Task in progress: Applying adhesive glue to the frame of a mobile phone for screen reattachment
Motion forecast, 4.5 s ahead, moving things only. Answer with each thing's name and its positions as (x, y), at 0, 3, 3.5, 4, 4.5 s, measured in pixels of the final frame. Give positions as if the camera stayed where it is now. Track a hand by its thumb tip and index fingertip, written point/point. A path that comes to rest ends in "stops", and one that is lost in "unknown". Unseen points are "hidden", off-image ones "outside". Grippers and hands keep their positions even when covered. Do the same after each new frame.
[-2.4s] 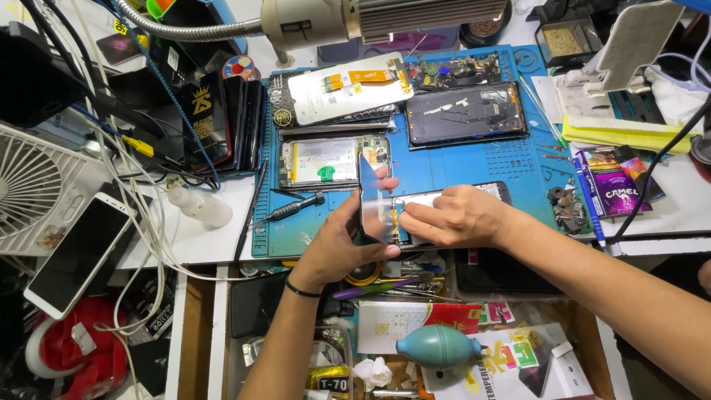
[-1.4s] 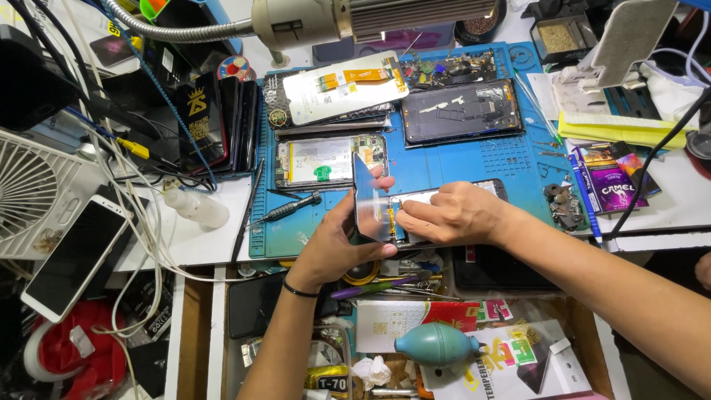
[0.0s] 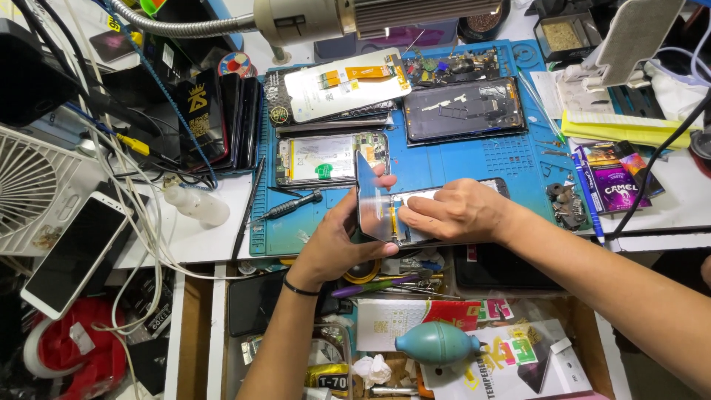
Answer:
yellow T-7000 glue tube: (327, 377) (327, 377) (322, 372) (550, 355) (544, 289)
right hand: (414, 219)/(408, 214) outside (333, 379)/(336, 367) (514, 370)/(502, 310) (542, 255)/(517, 267)

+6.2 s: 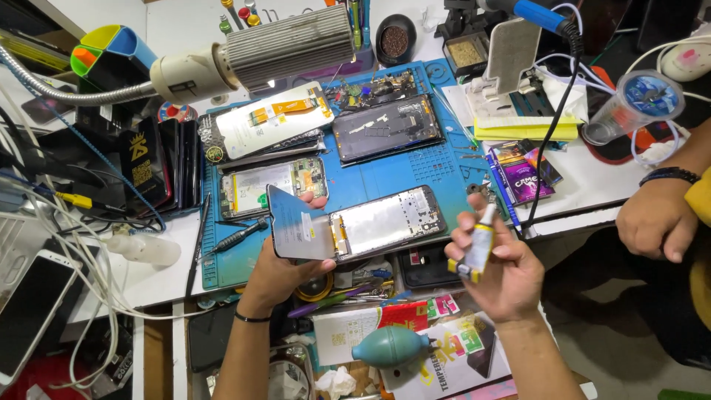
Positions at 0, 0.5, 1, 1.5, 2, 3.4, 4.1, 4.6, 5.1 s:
yellow T-7000 glue tube: (479, 247) (560, 207) (547, 199) (561, 200) hidden hidden hidden hidden hidden
left hand: (336, 264)/(311, 195) (331, 260)/(313, 198) (333, 261)/(320, 204) stops
right hand: (493, 253)/(471, 197) (580, 206)/(562, 187) (547, 212)/(576, 180) (562, 208)/(568, 188) (646, 216)/(638, 189) (642, 202)/(635, 181) (653, 220)/(651, 198) (672, 216)/(669, 201) (619, 203)/(603, 181)

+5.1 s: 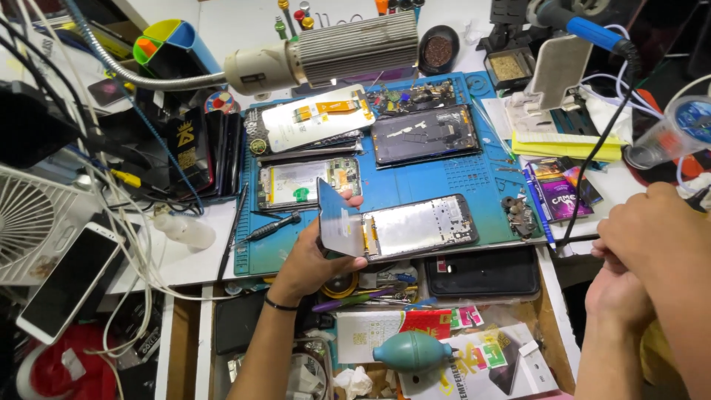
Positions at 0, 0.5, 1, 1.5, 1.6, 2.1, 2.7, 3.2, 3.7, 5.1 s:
phone screen panel with grey metal backing: (339, 220) (340, 221) (340, 221) (341, 222) (340, 220) (345, 222) (345, 221) (346, 222) (346, 230) (348, 239)
yellow T-7000 glue tube: hidden (494, 257) (478, 276) (494, 259) (494, 253) (499, 257) (565, 238) (498, 228) (409, 226) (388, 230)
right hand: (669, 228)/(650, 204) (505, 264)/(478, 242) (488, 283)/(463, 251) (512, 280)/(488, 245) (508, 285)/(491, 237) (506, 277)/(498, 241) (566, 250)/(566, 224) (489, 230)/(480, 218) (400, 228)/(403, 211) (380, 233)/(386, 220)

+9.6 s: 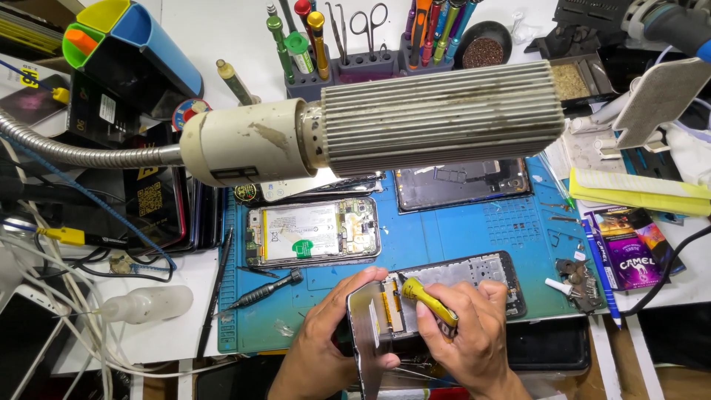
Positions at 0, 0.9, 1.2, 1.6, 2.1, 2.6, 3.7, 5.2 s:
yellow T-7000 glue tube: (430, 303) (437, 302) (439, 302) (442, 301) (446, 302) (449, 301) (455, 299) (467, 297)
right hand: (419, 304)/(428, 290) (425, 303)/(436, 288) (428, 303)/(439, 288) (430, 303)/(441, 288) (434, 301)/(446, 287) (437, 301)/(449, 285) (443, 298)/(456, 285) (454, 295)/(467, 281)

